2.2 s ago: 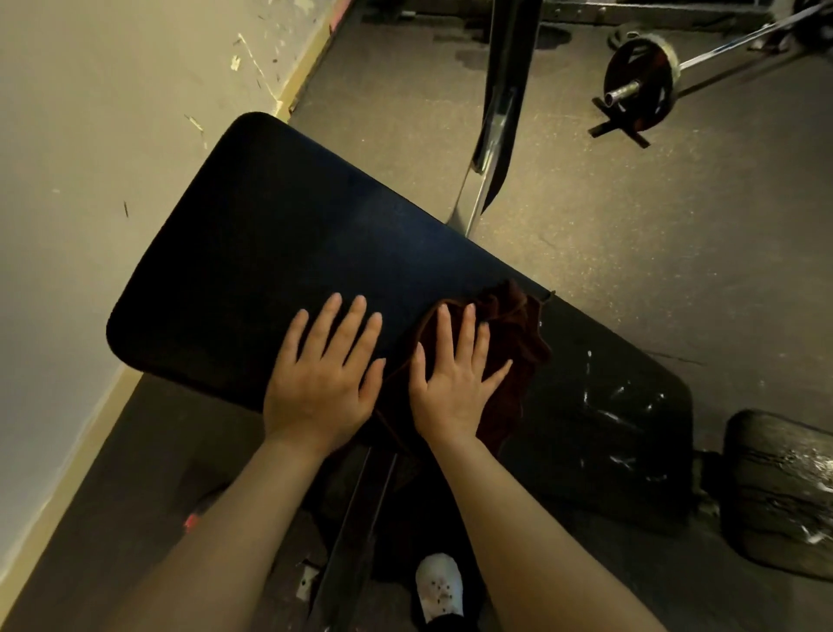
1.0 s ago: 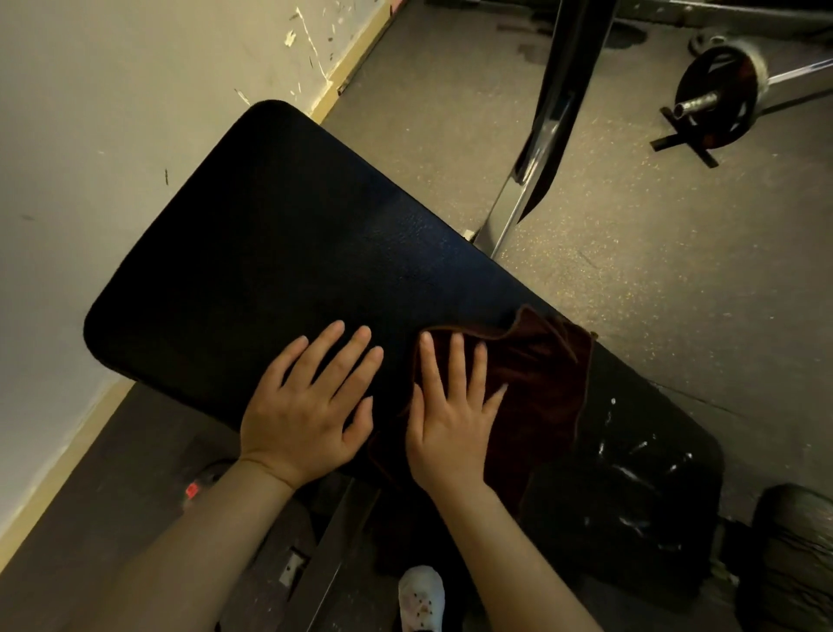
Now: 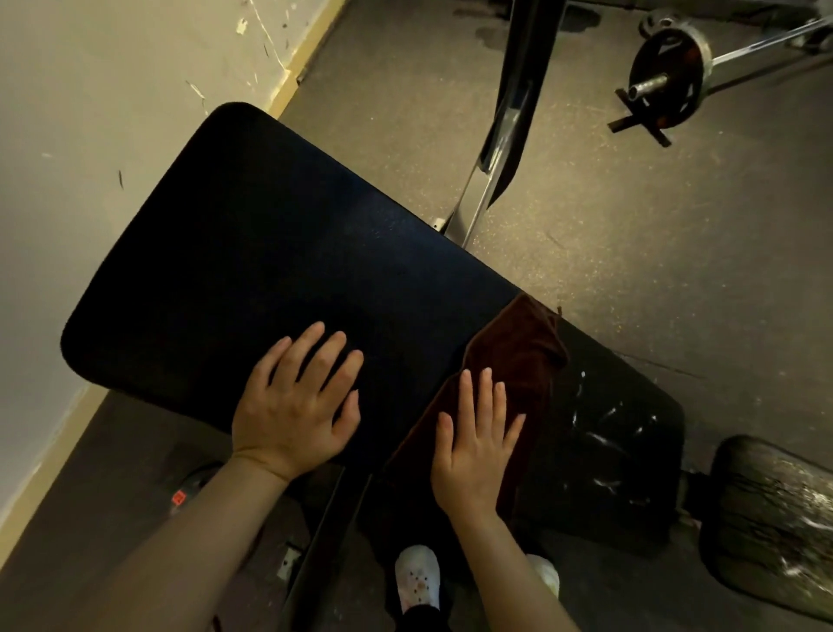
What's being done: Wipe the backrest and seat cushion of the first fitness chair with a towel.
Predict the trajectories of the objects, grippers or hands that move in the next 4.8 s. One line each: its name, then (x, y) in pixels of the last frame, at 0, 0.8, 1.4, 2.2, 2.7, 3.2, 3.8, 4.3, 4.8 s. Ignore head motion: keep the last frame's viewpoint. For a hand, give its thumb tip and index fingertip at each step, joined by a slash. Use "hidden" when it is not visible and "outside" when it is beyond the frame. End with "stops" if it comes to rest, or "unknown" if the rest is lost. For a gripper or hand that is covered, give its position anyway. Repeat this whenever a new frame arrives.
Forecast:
dark brown towel: (484, 410) (514, 383) (513, 410) (515, 410) (515, 403) (526, 447) (513, 350) (574, 510) (574, 440)
left hand: (350, 382)/(349, 343) (347, 381)/(346, 344) (417, 422)/(414, 383) (426, 418)/(422, 393) (471, 448)/(448, 402) (479, 515)/(460, 456) (460, 480)/(454, 444) (515, 502)/(502, 463) (546, 521)/(532, 482)
right hand: (445, 412)/(470, 371) (475, 367)/(505, 340) (481, 365)/(511, 336) (482, 365)/(509, 332) (479, 388)/(489, 343) (460, 448)/(457, 404) (461, 345)/(469, 295) (543, 526)/(538, 467) (536, 428)/(544, 384)

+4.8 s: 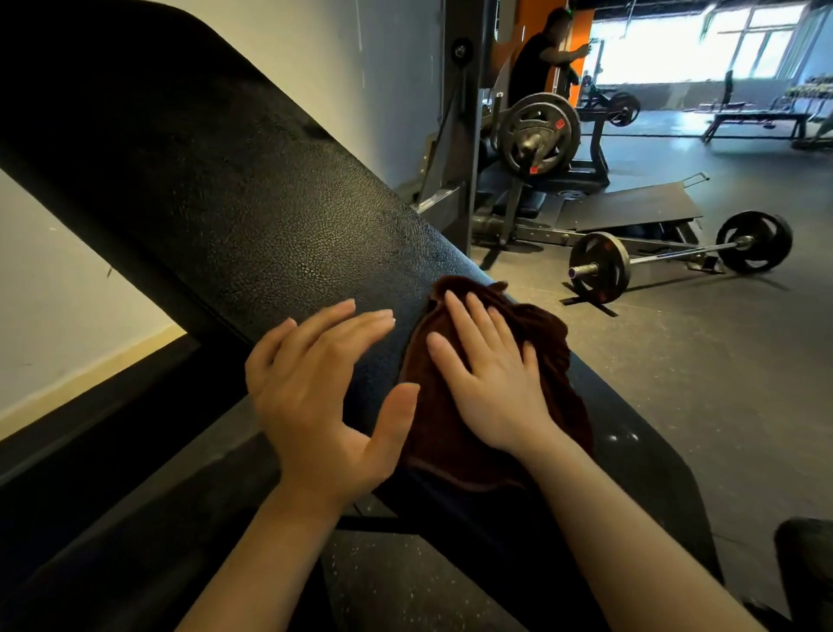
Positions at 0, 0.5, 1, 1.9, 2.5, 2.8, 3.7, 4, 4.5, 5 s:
dark brown towel: (495, 381) (499, 330) (583, 474) (570, 408) (554, 422) (534, 350) (611, 467) (592, 399) (646, 524) (632, 447)
left hand: (405, 362)/(391, 314) (378, 357)/(389, 328) (502, 425)/(481, 391) (484, 427)/(480, 395) (496, 437)/(490, 392) (489, 431)/(483, 407) (512, 478)/(498, 448) (505, 478)/(497, 448) (507, 467)/(495, 448) (499, 478)/(497, 449)
right hand: (430, 336)/(443, 288) (456, 278)/(472, 257) (536, 510)/(518, 427) (514, 360)/(525, 327) (446, 374)/(457, 319) (467, 294)/(477, 267) (545, 409)/(554, 369) (543, 344)/(551, 324) (584, 503)/(601, 427) (583, 393)/(593, 363)

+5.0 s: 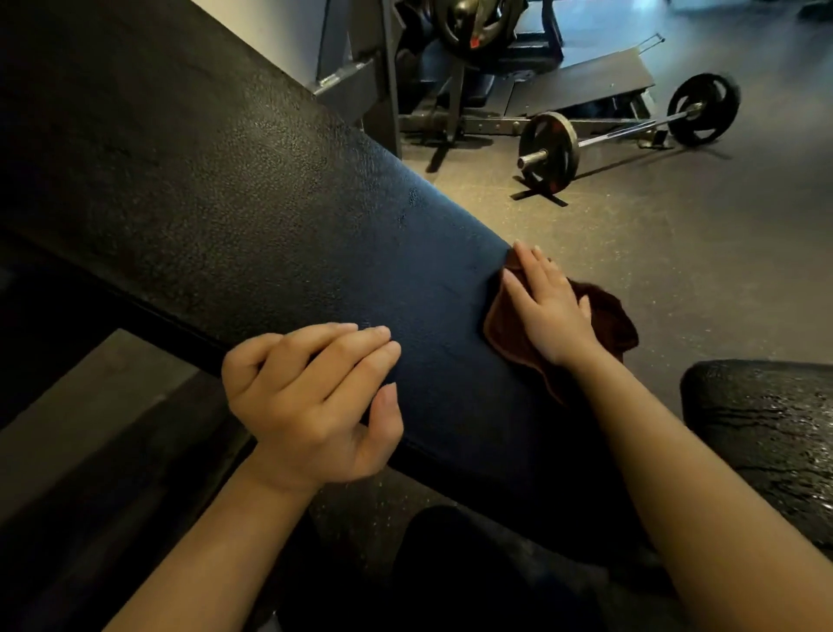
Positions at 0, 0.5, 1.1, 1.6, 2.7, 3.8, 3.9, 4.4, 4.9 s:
dark brown towel: (553, 319) (580, 402) (568, 328) (573, 409) (545, 439) (453, 253) (378, 215) (469, 266) (388, 311)
left hand: (383, 363)/(393, 336) (385, 346)/(386, 335) (382, 366)/(391, 343) (386, 352)/(389, 350) (385, 347)/(390, 333) (212, 279)/(214, 202) (211, 280)/(206, 201) (215, 270)/(195, 194) (161, 259)/(149, 188)
right hand: (503, 273)/(516, 241) (540, 396)/(554, 345) (551, 293)/(568, 278) (516, 409)/(549, 349) (426, 430)/(455, 333) (326, 196)/(362, 158) (218, 150)/(261, 104) (413, 221)/(446, 192) (219, 290)/(245, 206)

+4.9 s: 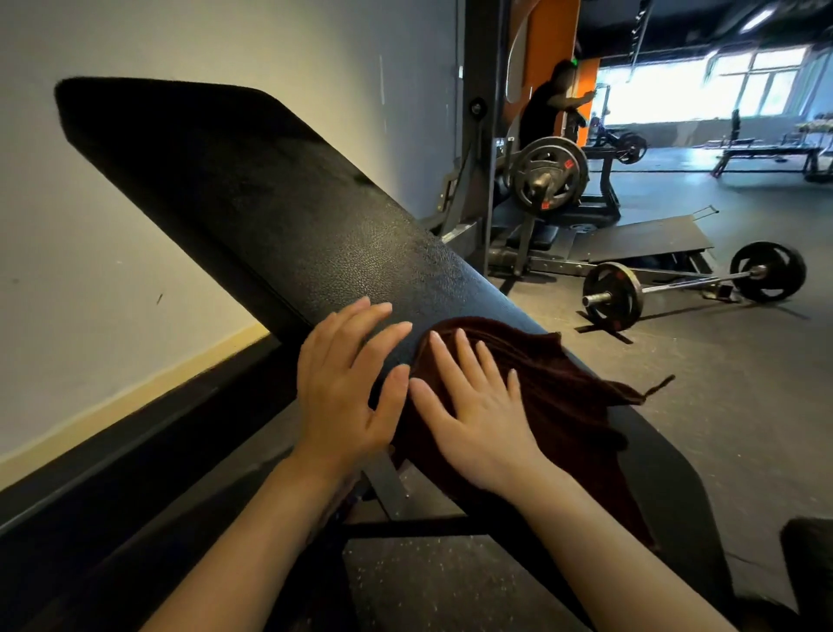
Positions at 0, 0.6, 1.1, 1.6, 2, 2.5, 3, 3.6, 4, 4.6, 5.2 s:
dark brown towel: (521, 410) (373, 234) (384, 214) (502, 323) (524, 376) (464, 383) (669, 536) (657, 493) (706, 572) outside outside
left hand: (399, 355)/(401, 315) (276, 221)/(266, 184) (274, 231)/(276, 185) (279, 233)/(283, 211) (295, 249)/(294, 218) (366, 334)/(377, 311) (499, 421)/(501, 401) (680, 602)/(678, 572) (668, 589)/(656, 568) outside outside
right hand: (412, 379)/(427, 326) (265, 195)/(285, 163) (314, 169)/(337, 154) (447, 283)/(462, 261) (441, 319)/(463, 299) (410, 390)/(415, 333) (622, 532)/(643, 489) (668, 540)/(658, 496) outside/(698, 583) outside outside

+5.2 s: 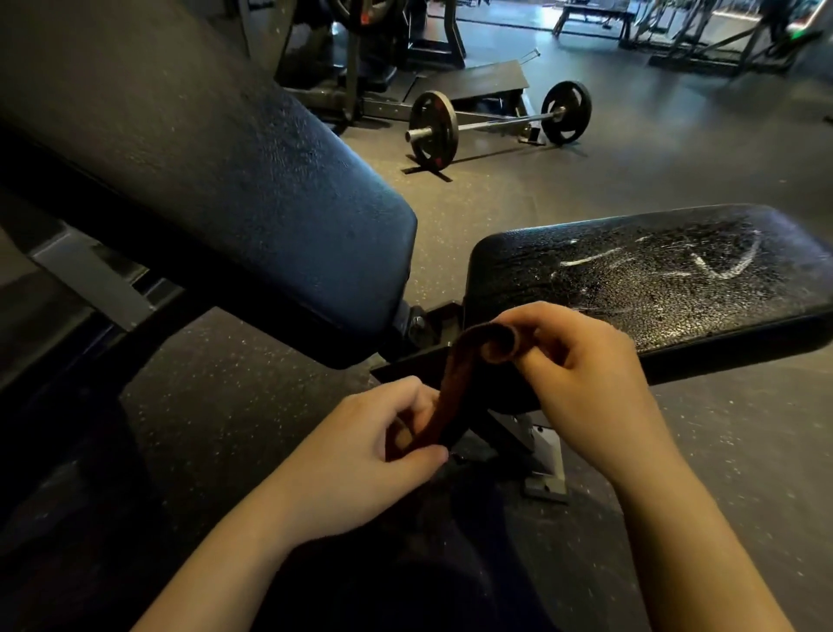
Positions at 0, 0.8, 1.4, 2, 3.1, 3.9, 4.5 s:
dark brown towel: (462, 397) (492, 386) (485, 377) (486, 311) (476, 349) (471, 304) (472, 329)
left hand: (458, 442)/(433, 440) (459, 437)/(515, 417) (502, 404)/(469, 297) (531, 275)/(477, 223) (519, 312)/(499, 274) (510, 257)/(500, 238) (511, 277)/(500, 251)
right hand: (511, 343)/(480, 328) (499, 355)/(509, 330) (456, 325)/(474, 250) (605, 328)/(606, 288) (582, 322)/(595, 285) (580, 323)/(590, 286) (579, 323)/(599, 288)

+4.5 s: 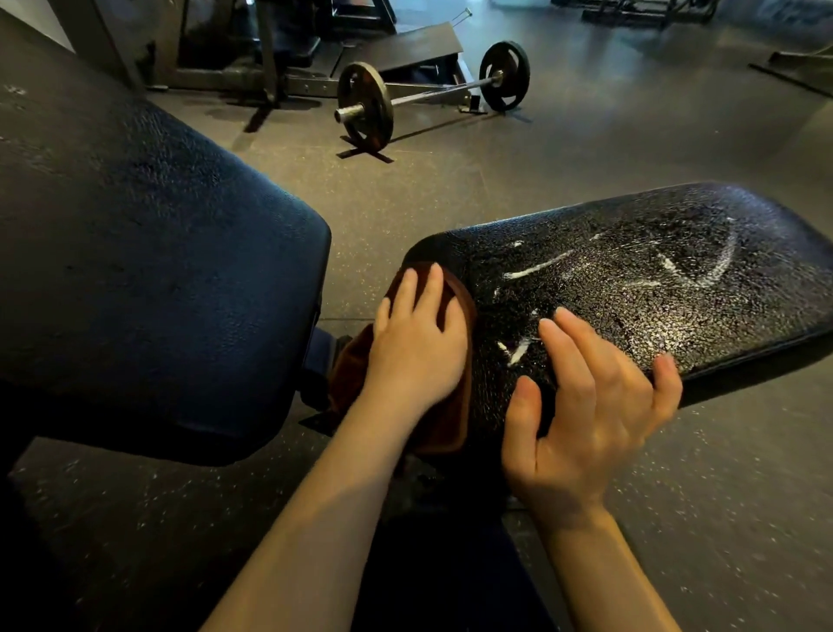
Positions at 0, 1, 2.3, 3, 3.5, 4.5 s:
dark brown towel: (410, 362) (418, 412) (412, 397) (422, 363) (416, 309) (420, 362)
left hand: (449, 296)/(434, 262) (468, 367)/(441, 312) (473, 337)/(463, 291) (497, 314)/(488, 262) (458, 227)/(446, 217) (470, 280)/(456, 245)
right hand: (532, 366)/(553, 319) (531, 367)/(565, 319) (538, 370)/(556, 329) (543, 372)/(555, 327) (538, 378)/(545, 337) (545, 378)/(547, 342)

